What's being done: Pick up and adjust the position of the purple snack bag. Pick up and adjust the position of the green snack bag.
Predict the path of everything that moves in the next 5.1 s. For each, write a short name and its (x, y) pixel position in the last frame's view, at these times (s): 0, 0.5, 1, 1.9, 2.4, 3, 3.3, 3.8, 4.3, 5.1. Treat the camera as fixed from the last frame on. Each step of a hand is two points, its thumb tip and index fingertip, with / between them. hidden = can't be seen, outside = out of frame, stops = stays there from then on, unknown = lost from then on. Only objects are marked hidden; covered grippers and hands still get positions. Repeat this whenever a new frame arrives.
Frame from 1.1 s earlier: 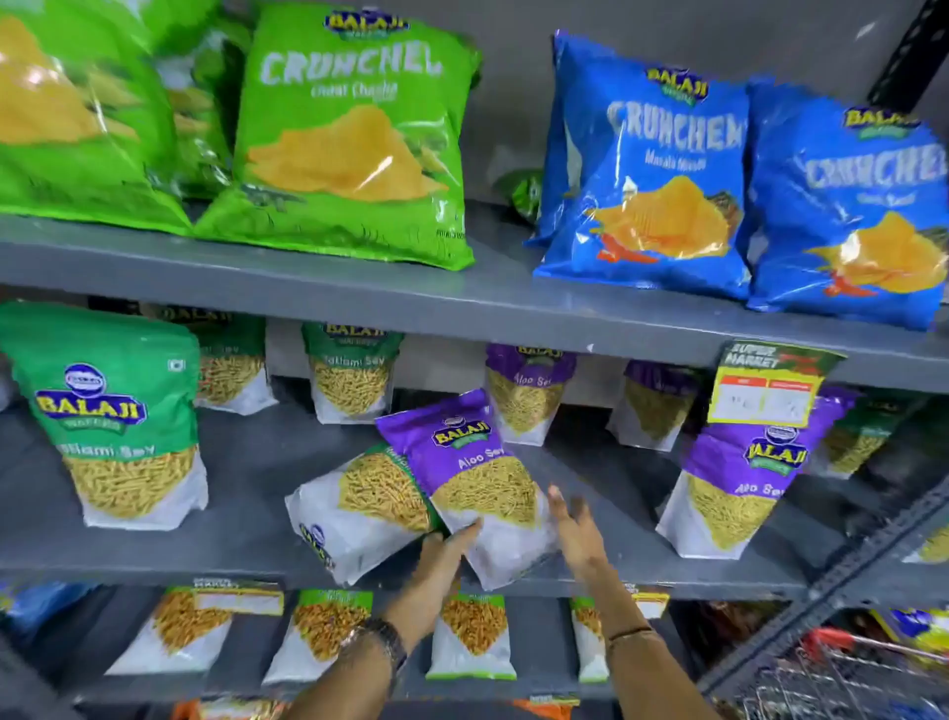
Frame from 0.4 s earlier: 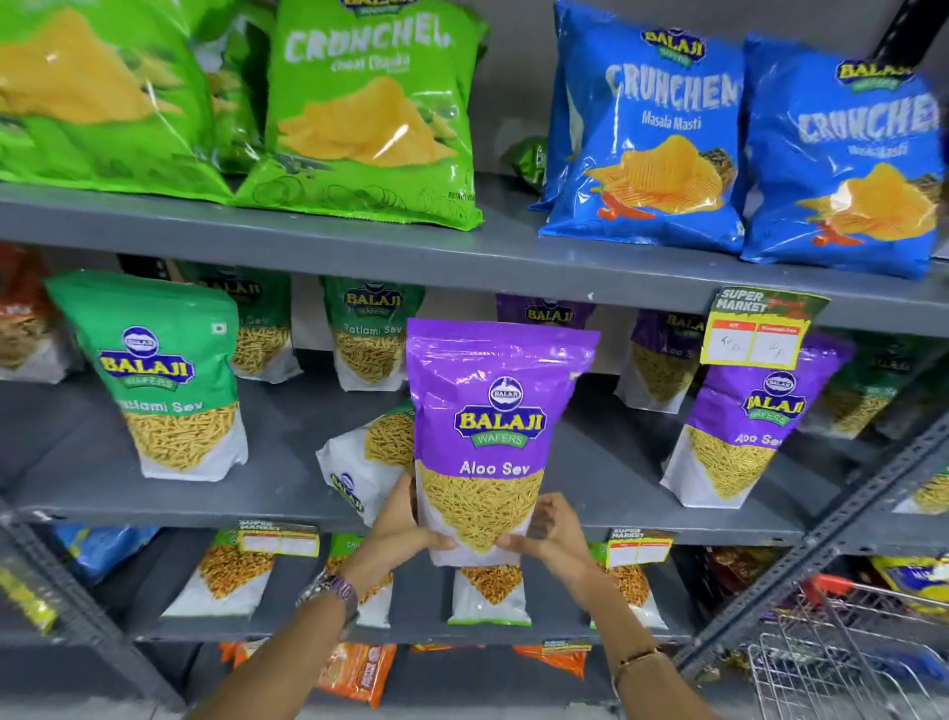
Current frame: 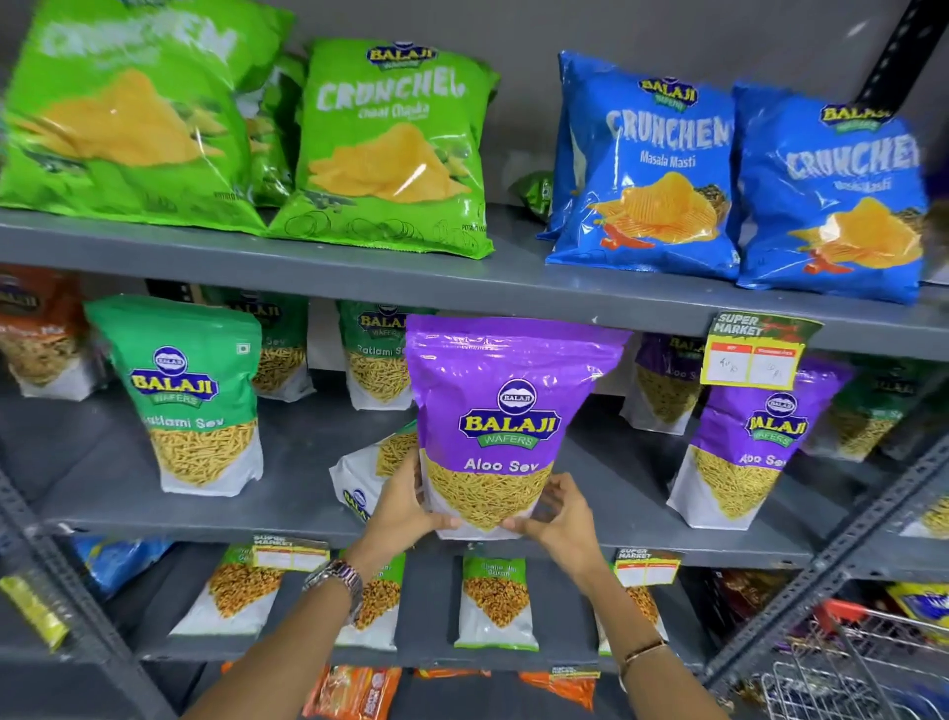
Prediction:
purple Aloo Sev snack bag: (500, 426) (563, 454) (618, 443) (629, 435) stops
green Ratlami Sev snack bag: (374, 472) (374, 472) (374, 472) (420, 474) (433, 452) (408, 477) (414, 439) (405, 416) (410, 415) (381, 408)
left hand: (465, 527)/(446, 453) (543, 541)/(518, 472) (603, 504)/(572, 466) (383, 473)/(382, 468) (373, 566)/(364, 500) (375, 575)/(342, 500) (386, 522)/(356, 464) (396, 478)/(363, 445) (381, 494)/(352, 449) (341, 497)/(330, 459)
right hand: (501, 526)/(533, 490) (569, 541)/(593, 516) (632, 511)/(639, 476) (414, 497)/(420, 531) (429, 558)/(453, 528) (422, 554)/(439, 522) (428, 507)/(440, 480) (431, 471)/(440, 441) (424, 499)/(434, 460) (381, 505)/(403, 466)

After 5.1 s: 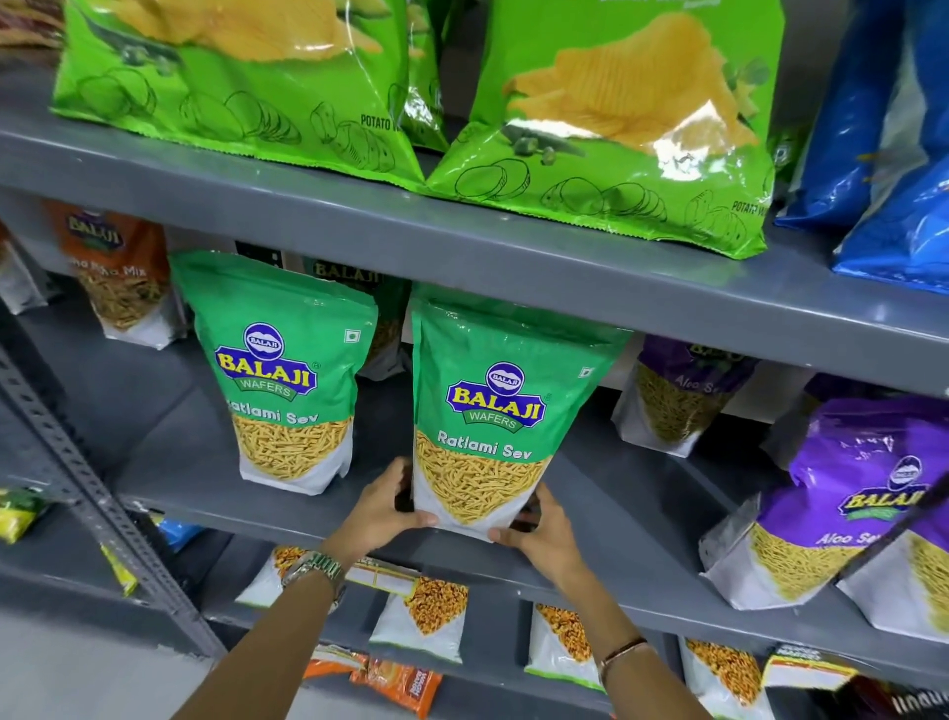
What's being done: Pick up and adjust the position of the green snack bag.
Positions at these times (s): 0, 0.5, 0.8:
left hand: (443, 524)/(429, 469) (441, 525)/(425, 463) (313, 469)/(279, 448)
right hand: (487, 536)/(511, 487) (482, 539)/(513, 493) (427, 560)/(427, 521)

